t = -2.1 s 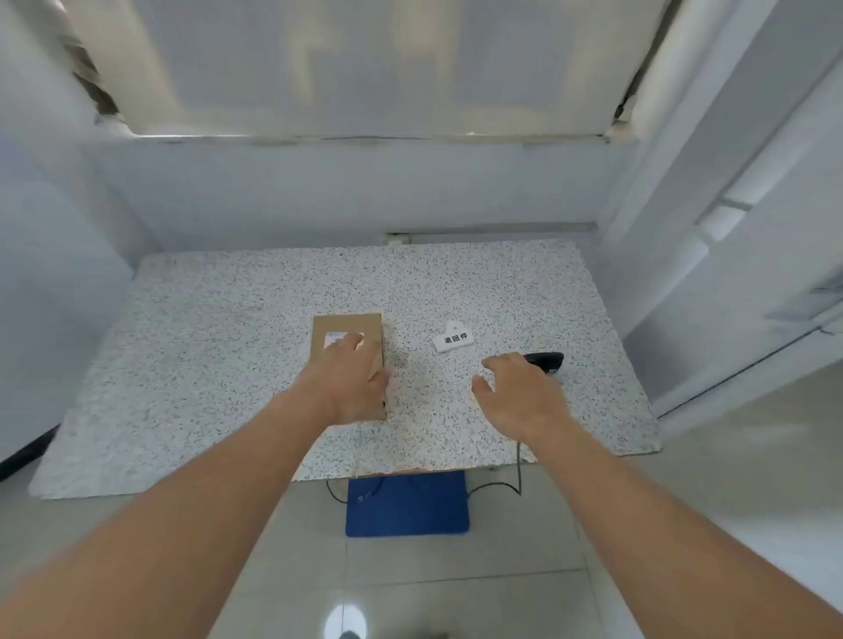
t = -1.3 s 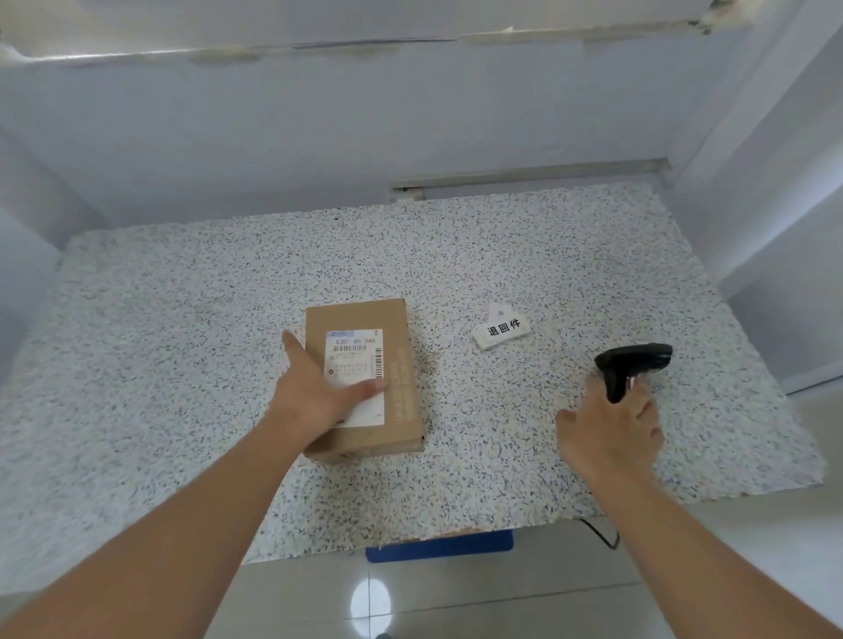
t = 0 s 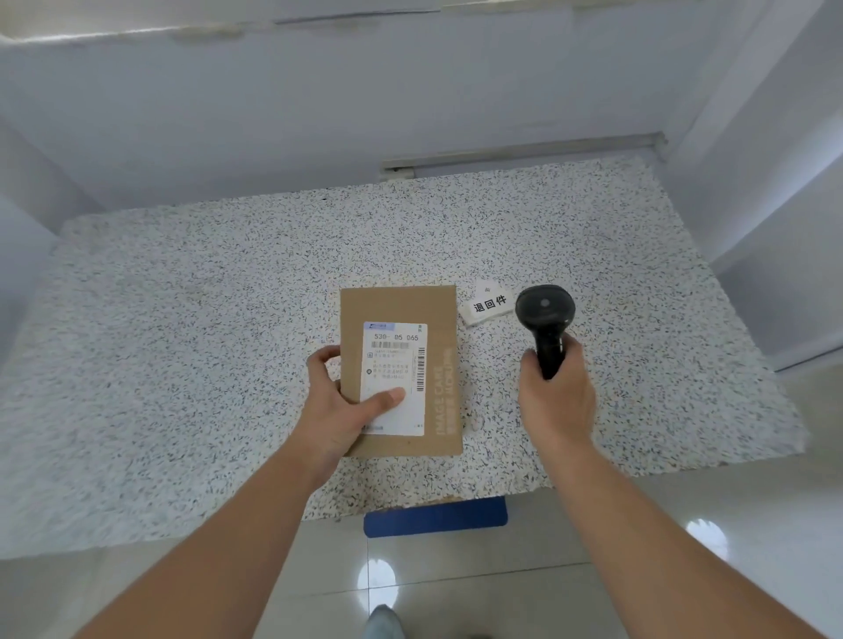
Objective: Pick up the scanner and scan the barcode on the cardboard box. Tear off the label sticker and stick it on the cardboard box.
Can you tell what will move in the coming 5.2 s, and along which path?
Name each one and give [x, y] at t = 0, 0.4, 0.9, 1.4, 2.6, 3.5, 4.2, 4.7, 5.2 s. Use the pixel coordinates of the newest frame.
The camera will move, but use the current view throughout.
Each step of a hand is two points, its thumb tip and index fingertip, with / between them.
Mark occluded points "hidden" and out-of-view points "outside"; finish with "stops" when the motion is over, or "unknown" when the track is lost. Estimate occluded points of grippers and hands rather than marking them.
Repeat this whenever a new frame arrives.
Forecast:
cardboard box with shipping label: [402, 370] [395, 326] [359, 239] [319, 186] [289, 180] [379, 257] [393, 303] [392, 319] [391, 318]
black handheld barcode scanner: [547, 332] [524, 302] [501, 195] [369, 49] hidden [540, 259] [568, 335] [566, 324] [581, 289]
left hand: [404, 397]/[351, 352] [381, 362]/[326, 290] [344, 278]/[271, 161] [317, 235]/[233, 105] [288, 229]/[207, 113] [355, 277]/[320, 221] [365, 320]/[341, 271] [363, 331]/[344, 290] [388, 285]/[365, 224]
right hand: [530, 349]/[549, 335] [501, 332]/[506, 338] [459, 267]/[467, 271] [394, 249]/[408, 264] [338, 226]/[356, 218] [534, 330]/[556, 293] [555, 384]/[582, 355] [553, 373]/[602, 357] [486, 301]/[494, 291]

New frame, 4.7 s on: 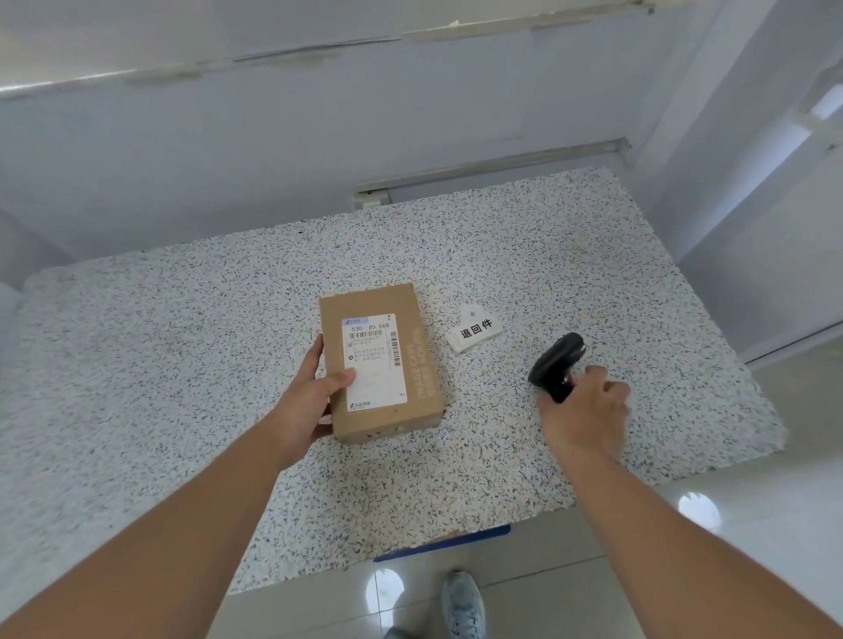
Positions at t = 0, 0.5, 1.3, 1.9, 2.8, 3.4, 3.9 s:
black handheld barcode scanner: [556, 372] [570, 353] stops
white label sticker with black Chinese characters: [474, 331] [468, 333] [471, 331] [420, 246] [392, 136] [388, 151] [380, 159]
left hand: [354, 375]/[330, 334] [375, 327]/[346, 268] [382, 311]/[377, 284] [416, 249]/[420, 249] [383, 152]/[389, 159] [377, 159]/[386, 166] [367, 170]/[377, 184]
right hand: [544, 397]/[589, 377] [473, 330]/[480, 317] [476, 321]/[478, 316] [423, 236]/[423, 229] [397, 120]/[387, 109] [395, 138]/[385, 125] [398, 180]/[395, 145]

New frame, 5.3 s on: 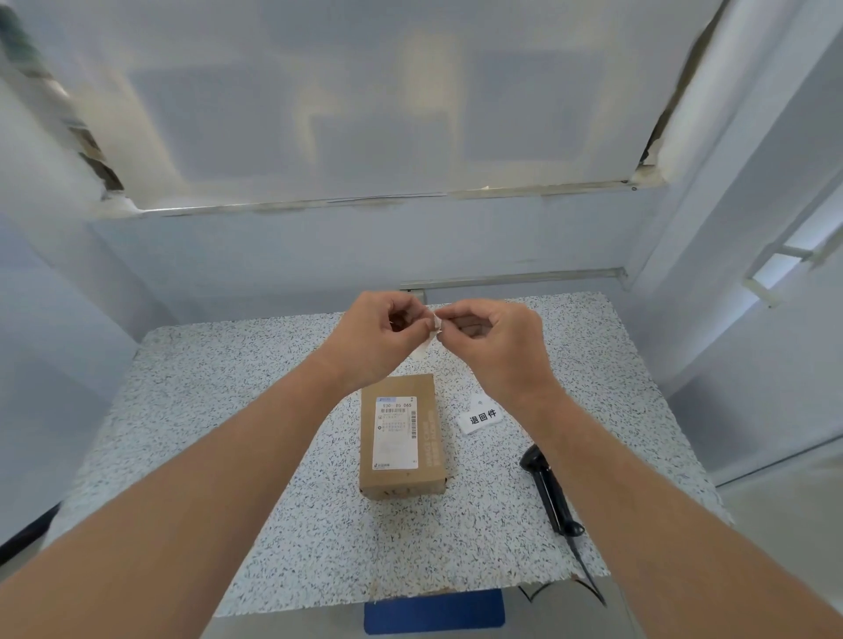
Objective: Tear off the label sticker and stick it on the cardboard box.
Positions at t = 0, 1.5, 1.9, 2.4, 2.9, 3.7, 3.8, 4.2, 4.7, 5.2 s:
white label sticker with black Chinese characters: [436, 324] [431, 362] [413, 372] [403, 377] [408, 375] [397, 383] stops
left hand: [432, 321]/[427, 334] [337, 396]/[333, 410] [394, 376]/[393, 385] [404, 369]/[400, 381] [386, 375]/[388, 379] [377, 375]/[376, 383] stops
right hand: [442, 326]/[439, 313] [447, 363]/[455, 354] [426, 371]/[433, 365] [411, 382]/[411, 372] [432, 364]/[433, 353] [416, 376]/[411, 378] [415, 376]/[409, 380] [415, 377]/[408, 383] [412, 372]/[414, 378] [416, 374]/[419, 375]

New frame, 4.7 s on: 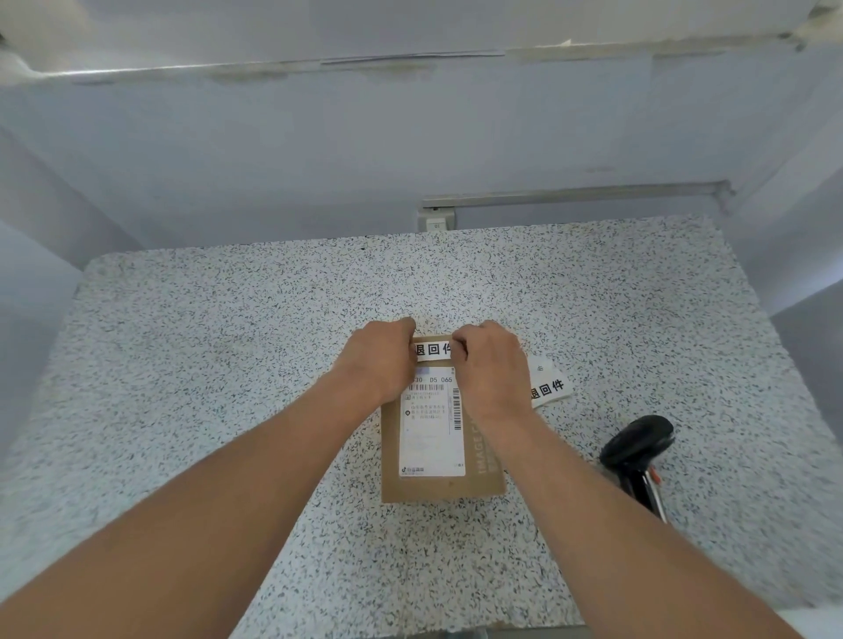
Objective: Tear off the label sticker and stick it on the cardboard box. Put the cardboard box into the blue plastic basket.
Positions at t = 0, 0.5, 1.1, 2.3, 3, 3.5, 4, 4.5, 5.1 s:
cardboard box with shipping label: [441, 419] [441, 419] [441, 419] [441, 419] [439, 418] [440, 421] [436, 410] [353, 454] outside
white label sticker with black Chinese characters: [433, 350] [435, 349] [433, 349] [435, 350] [436, 353] [437, 356] [431, 335] [336, 350] outside
left hand: [403, 340]/[403, 348] [406, 342]/[399, 340] [409, 337]/[392, 345] [409, 352]/[388, 350] [423, 417]/[380, 352] [441, 456]/[404, 381] [438, 461]/[390, 372] [352, 520]/[284, 398] outside
right hand: [457, 333]/[457, 340] [461, 336]/[464, 335] [446, 336]/[463, 330] [468, 343]/[474, 326] [472, 400]/[487, 356] [463, 431]/[473, 378] [467, 430]/[481, 360] [396, 484]/[415, 382] outside/[142, 492]

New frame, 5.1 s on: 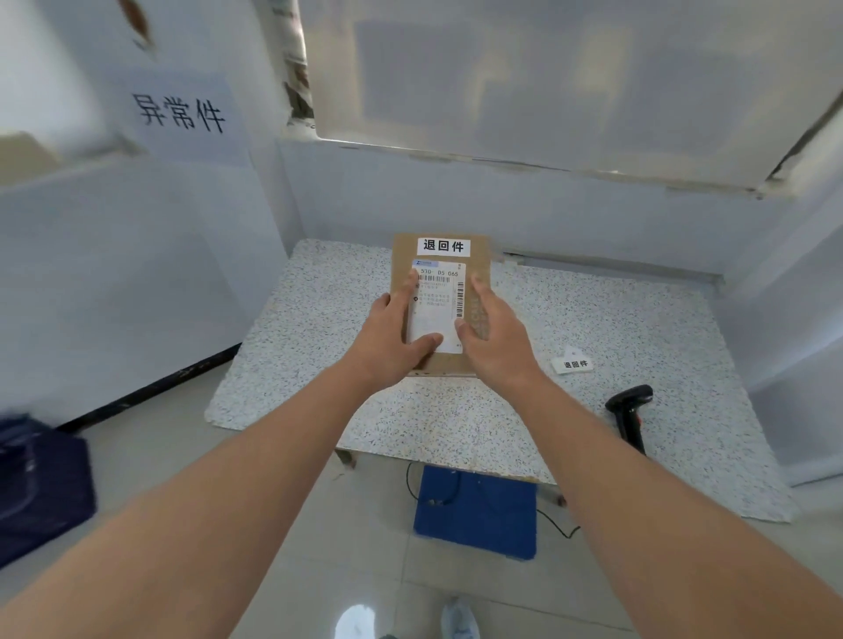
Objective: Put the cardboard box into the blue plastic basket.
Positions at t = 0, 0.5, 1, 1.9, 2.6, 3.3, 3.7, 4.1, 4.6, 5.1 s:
cardboard box with shipping label: [440, 304] [338, 256] [203, 231] outside outside outside outside outside outside outside
white label sticker with black Chinese characters: [444, 246] [324, 198] [169, 171] outside outside outside outside outside outside outside
left hand: [438, 333]/[411, 269] [344, 283]/[299, 228] [215, 259]/[147, 209] outside outside outside outside outside outside outside
right hand: [461, 320]/[476, 271] [362, 265]/[364, 215] [231, 236]/[220, 185] outside outside outside outside outside outside outside

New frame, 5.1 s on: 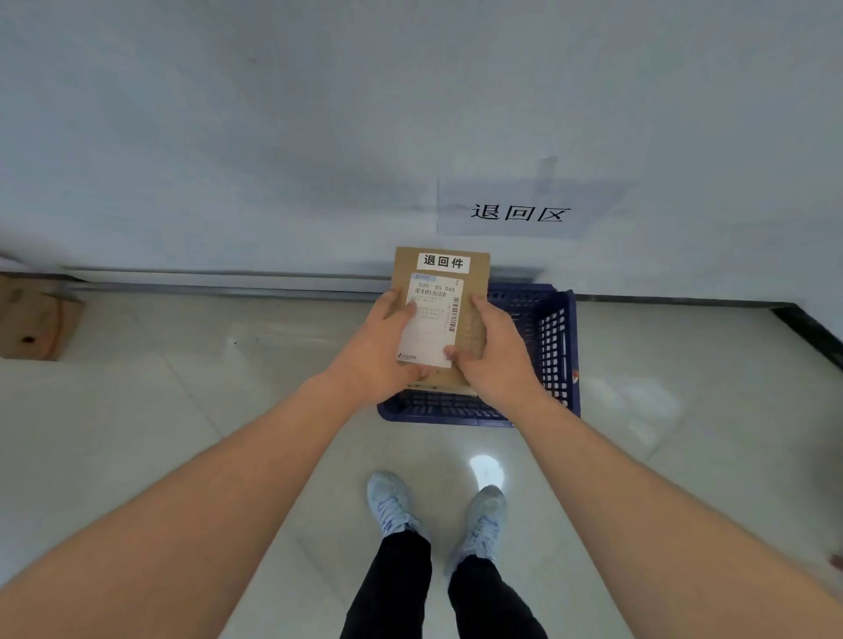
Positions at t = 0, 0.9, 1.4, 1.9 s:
cardboard box with shipping label: [439, 320] [431, 333] [433, 339] [432, 341]
white label sticker with black Chinese characters: [444, 262] [433, 298] [434, 309] [433, 313]
left hand: [425, 371]/[405, 299] [424, 366]/[414, 320] [430, 366]/[419, 327] [430, 367]/[421, 328]
right hand: [448, 353]/[477, 296] [439, 353]/[456, 316] [440, 358]/[447, 321] [440, 362]/[446, 324]

